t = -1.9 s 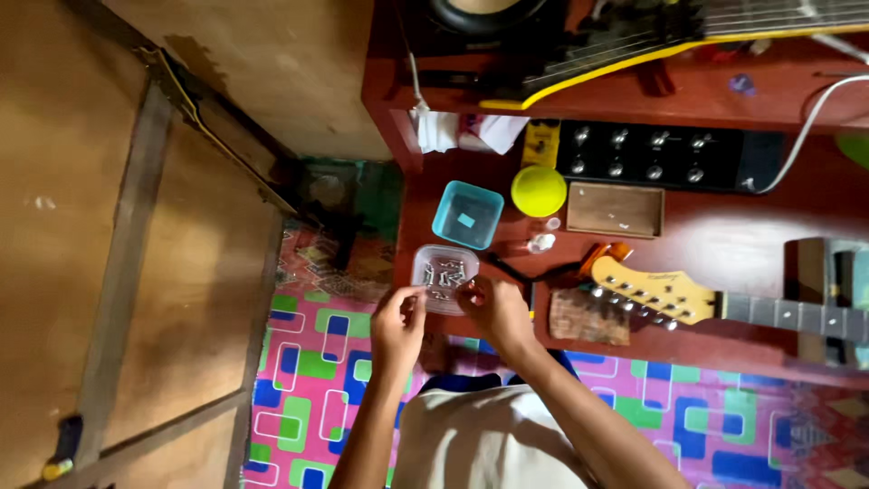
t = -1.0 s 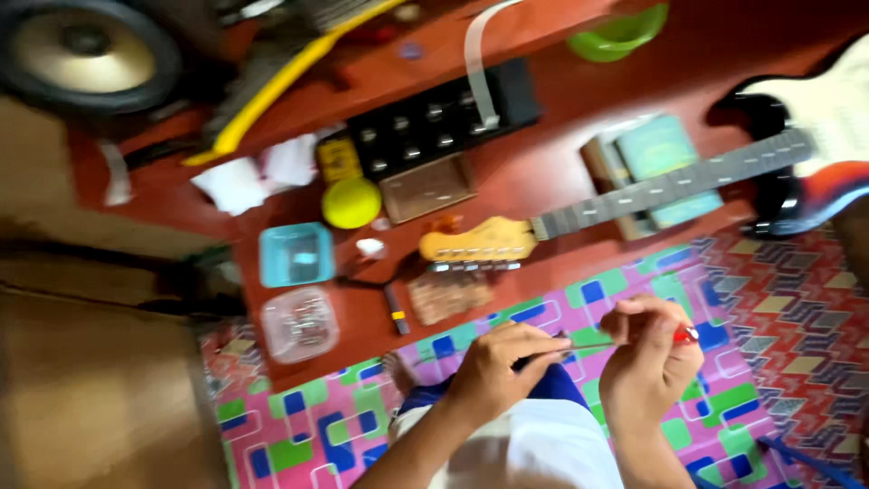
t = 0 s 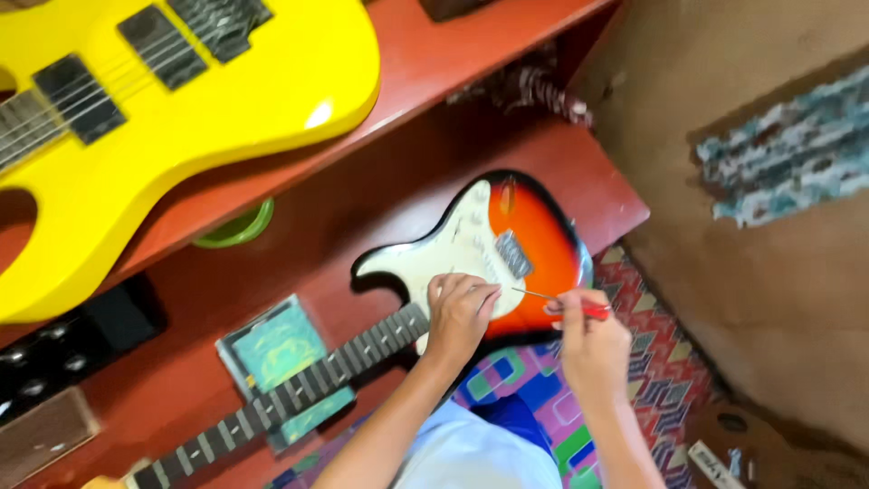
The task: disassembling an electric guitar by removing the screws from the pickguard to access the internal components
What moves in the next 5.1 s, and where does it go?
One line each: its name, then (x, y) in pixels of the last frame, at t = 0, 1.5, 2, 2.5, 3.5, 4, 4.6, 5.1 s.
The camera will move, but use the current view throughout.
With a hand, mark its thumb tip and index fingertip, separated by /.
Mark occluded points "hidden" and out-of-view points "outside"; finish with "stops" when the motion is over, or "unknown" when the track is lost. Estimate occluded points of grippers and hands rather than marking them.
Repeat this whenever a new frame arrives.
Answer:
red-handled screwdriver: (573, 304) (557, 244) (557, 236) (537, 233) (536, 228) (534, 230) (533, 227) (538, 233)
left hand: (499, 292)/(501, 287) (507, 274)/(507, 262) (552, 242)/(555, 218) (561, 220)/(552, 216) (557, 220)/(534, 238) (558, 220)/(532, 222) (546, 227)/(549, 213) (549, 233)/(550, 216)
right hand: (576, 292)/(565, 299) (544, 247)/(543, 250) (542, 249)/(539, 247) (541, 244)/(529, 226) (531, 247)/(529, 229) (532, 242)/(525, 223) (532, 243)/(513, 208) (545, 254)/(525, 211)

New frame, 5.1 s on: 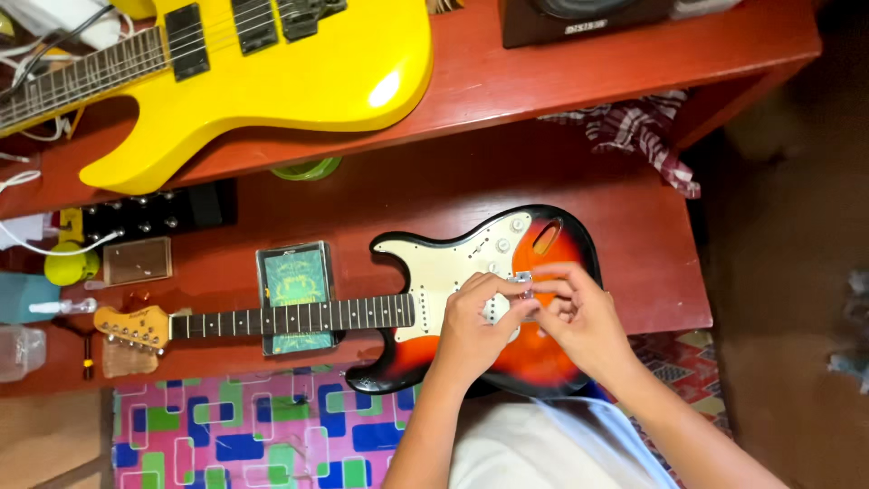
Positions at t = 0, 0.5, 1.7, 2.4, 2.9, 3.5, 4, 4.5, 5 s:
left hand: (528, 301)/(534, 286) (537, 309)/(526, 299) (541, 299)/(546, 280) (528, 298)/(533, 281) (524, 300)/(510, 291) (546, 307)/(550, 284) (508, 289)/(517, 279) (504, 309)/(506, 303) (505, 307)/(507, 300)
right hand: (533, 315)/(535, 265) (541, 321)/(543, 281) (547, 303)/(545, 281) (530, 307)/(535, 281) (519, 309)/(515, 284) (522, 297)/(521, 282) (533, 299)/(540, 265) (523, 301)/(546, 257) (533, 281)/(529, 257)

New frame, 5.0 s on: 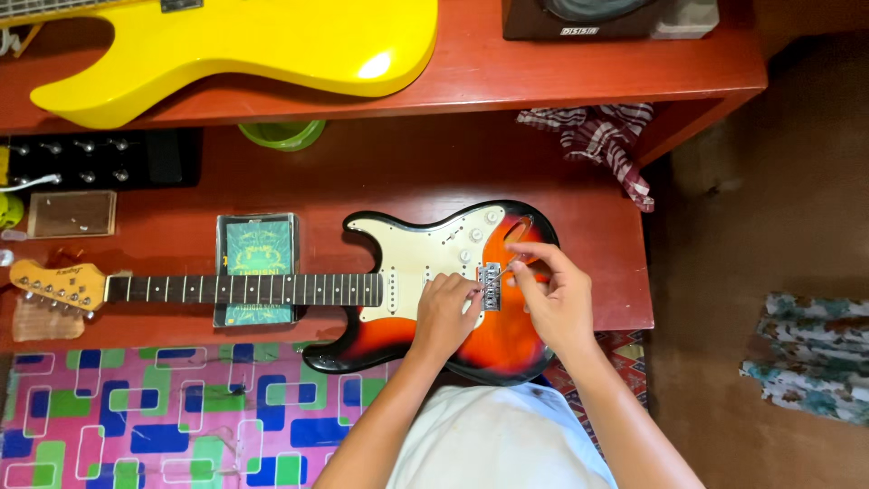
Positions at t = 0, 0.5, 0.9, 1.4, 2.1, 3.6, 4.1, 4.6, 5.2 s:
red-handled screwdriver: (513, 265) (510, 262) (518, 260) (519, 256) (512, 252) (515, 249) (517, 295) (523, 314) (146, 385)
chrome guitar bridge: (490, 287) (490, 287) (490, 287) (490, 287) (490, 287) (490, 287) (490, 287) (488, 296) (114, 359)
left hand: (478, 297)/(480, 290) (478, 295)/(480, 292) (479, 296)/(481, 291) (480, 295)/(483, 292) (482, 297)/(483, 294) (482, 296)/(482, 294) (463, 316)/(466, 310) (385, 347)/(387, 340) (105, 381)/(114, 374)
right hand: (515, 265)/(514, 243) (507, 263)/(501, 248) (501, 259)/(508, 247) (512, 256)/(518, 221) (496, 260)/(495, 248) (501, 258)/(504, 235) (485, 309)/(511, 297) (479, 311)/(500, 292) (120, 370)/(141, 370)

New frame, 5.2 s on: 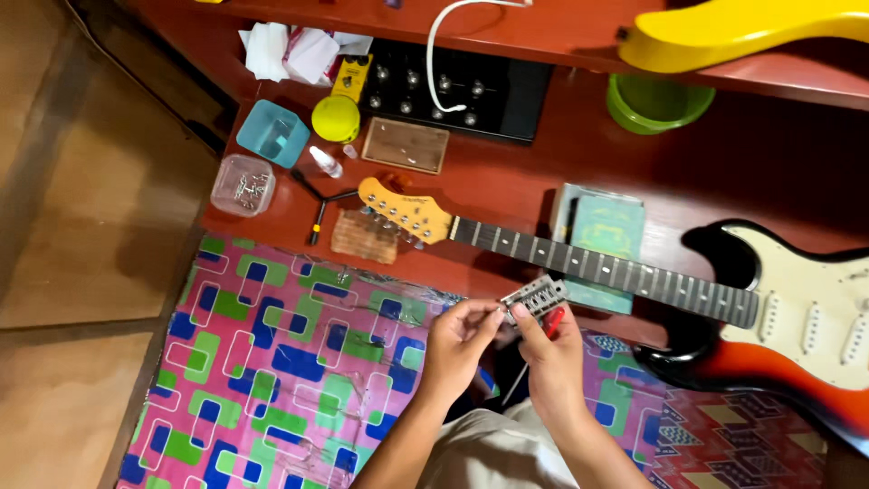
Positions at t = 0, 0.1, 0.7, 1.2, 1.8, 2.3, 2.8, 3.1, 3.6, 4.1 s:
red-handled screwdriver: (546, 333) (525, 307) (467, 177) (438, 188) (398, 205) (347, 267) (585, 424) (651, 388) (788, 290) (767, 275)
chrome guitar bridge: (534, 299) (506, 276) (421, 154) (429, 141) stops
left hand: (500, 315)/(503, 311) (477, 291)/(479, 285) (350, 200)/(351, 196) (226, 177)/(229, 174) (245, 183)/(238, 185) (306, 279)/(329, 272) (537, 409)/(554, 406) (617, 383)/(631, 384) (755, 307)/(771, 277) (745, 301)/(742, 293)
right hand: (519, 310)/(536, 315) (492, 287)/(510, 279) (451, 163)/(451, 172) (454, 155)/(459, 162) (389, 196)/(391, 193) (359, 252)/(341, 260) (599, 408)/(584, 400) (686, 385)/(673, 373) outside (863, 349)/(854, 340)

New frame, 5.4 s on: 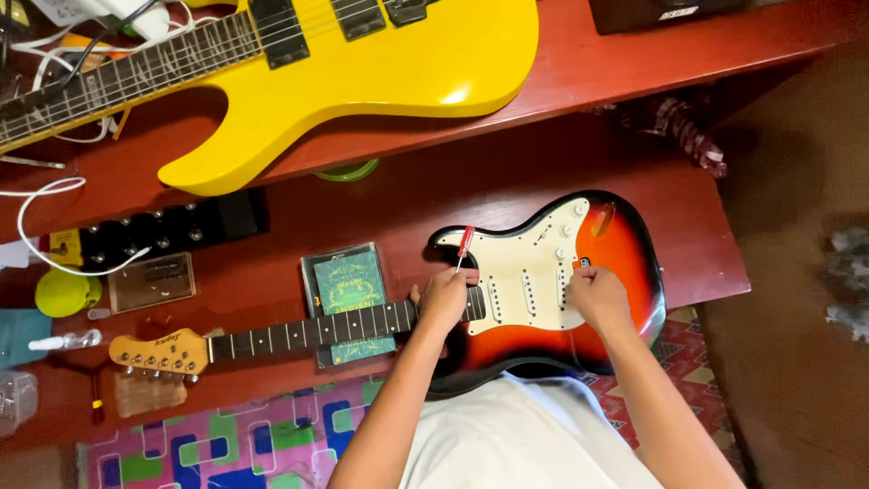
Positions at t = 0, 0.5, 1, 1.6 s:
cream pickguard with pickups: (523, 276) (523, 280) (526, 278) (478, 197)
left hand: (461, 275)/(483, 274) (459, 277)/(483, 272) (468, 276)/(477, 283) (432, 194)/(427, 189)
right hand: (578, 284)/(577, 278) (578, 285)/(581, 281) (574, 290)/(570, 288) (522, 179)/(522, 179)

